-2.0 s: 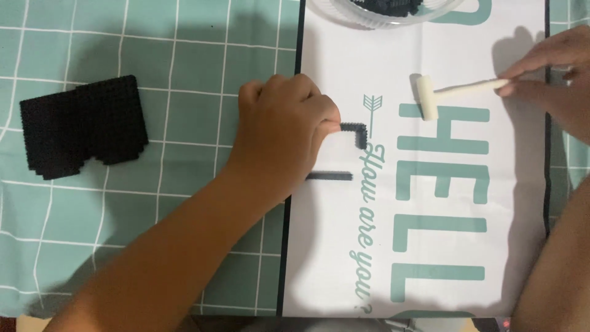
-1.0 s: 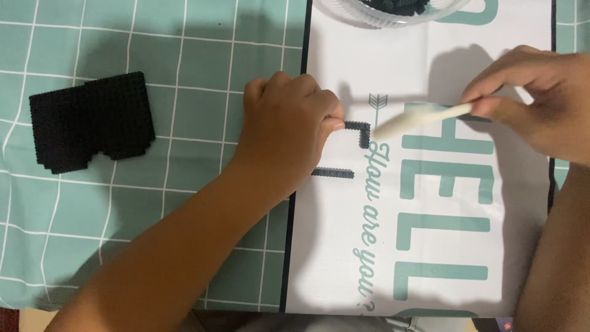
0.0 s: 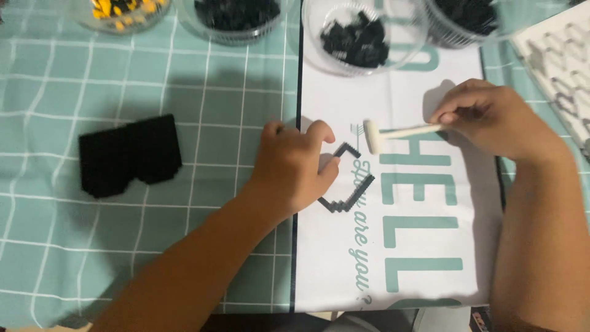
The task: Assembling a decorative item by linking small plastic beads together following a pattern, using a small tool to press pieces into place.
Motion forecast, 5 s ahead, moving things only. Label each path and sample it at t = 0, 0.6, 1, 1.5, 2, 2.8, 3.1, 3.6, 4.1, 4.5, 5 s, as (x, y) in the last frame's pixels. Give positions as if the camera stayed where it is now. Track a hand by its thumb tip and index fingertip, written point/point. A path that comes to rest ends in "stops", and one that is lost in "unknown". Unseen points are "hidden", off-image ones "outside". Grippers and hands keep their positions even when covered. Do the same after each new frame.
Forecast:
black bead outline frame: (344, 179) (357, 206) (357, 203) (353, 217) (354, 218) (364, 208) stops
small black bead piece: hidden hidden hidden hidden hidden (376, 172) (373, 170) (364, 176) (361, 177) stops
left hand: (333, 158)/(325, 143) (361, 209)/(349, 164) (347, 183)/(344, 168) (343, 181)/(333, 185) (339, 182)/(331, 183) (351, 181)/(341, 178) (347, 177)/(342, 179) (345, 178)/(338, 184) stops
right hand: (443, 117)/(437, 119) (434, 60)/(453, 71) (365, 41)/(351, 51) (359, 49)/(355, 51) (374, 127)/(358, 120) (380, 176)/(377, 168) (378, 181)/(372, 163) (371, 185)/(367, 175) (368, 185)/(365, 174) stops

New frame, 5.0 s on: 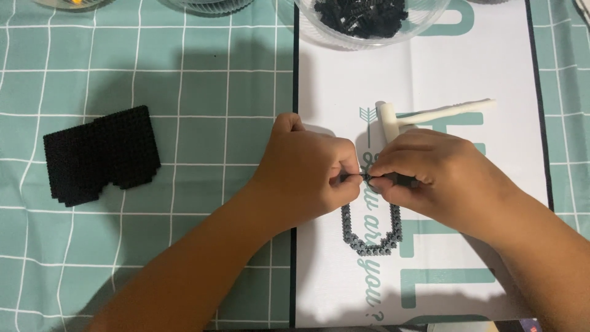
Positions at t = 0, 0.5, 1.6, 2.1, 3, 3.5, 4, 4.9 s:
small white plastic mallet: (425, 116) (425, 116) (425, 116) (425, 116) (427, 112) (439, 103) (430, 143) (418, 136)
black bead outline frame: (371, 214) (371, 215) (371, 214) (330, 186) (330, 181) (326, 173) stops
small black bead piece: (368, 176) (369, 177) (378, 177) (364, 182) (358, 176) (354, 170) stops
left hand: (349, 180)/(344, 187) (351, 179)/(345, 185) (356, 193)/(347, 177) (345, 160)/(355, 152) (368, 193)/(340, 156) (361, 191)/(343, 150) stops
right hand: (376, 187)/(372, 176) (376, 185)/(371, 175) (414, 181)/(403, 153) (458, 136)/(465, 95) (494, 104)/(481, 95) (486, 97)/(478, 96) (462, 118)/(451, 123) (455, 122)/(444, 123)

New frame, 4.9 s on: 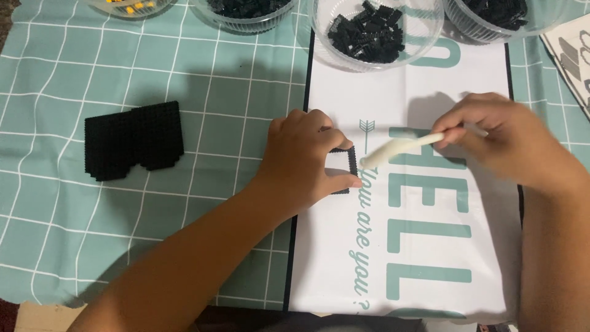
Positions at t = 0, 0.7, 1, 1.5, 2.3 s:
small white plastic mallet: (409, 145) (404, 150) (420, 132) (415, 118) (422, 120)
black bead outline frame: (329, 171) (330, 172) (330, 172) (327, 179) (375, 154)
small black bead piece: (353, 170) (354, 171) (354, 172) (352, 185) (392, 126)
left hand: (358, 190)/(344, 152) (359, 189)/(345, 151) (358, 191)/(346, 152) (345, 163)/(345, 161) (356, 136)/(358, 123)
right hand: (441, 137)/(432, 137) (443, 137)/(433, 138) (453, 126)/(447, 125) (465, 115)/(464, 110) (396, 164)/(410, 170)

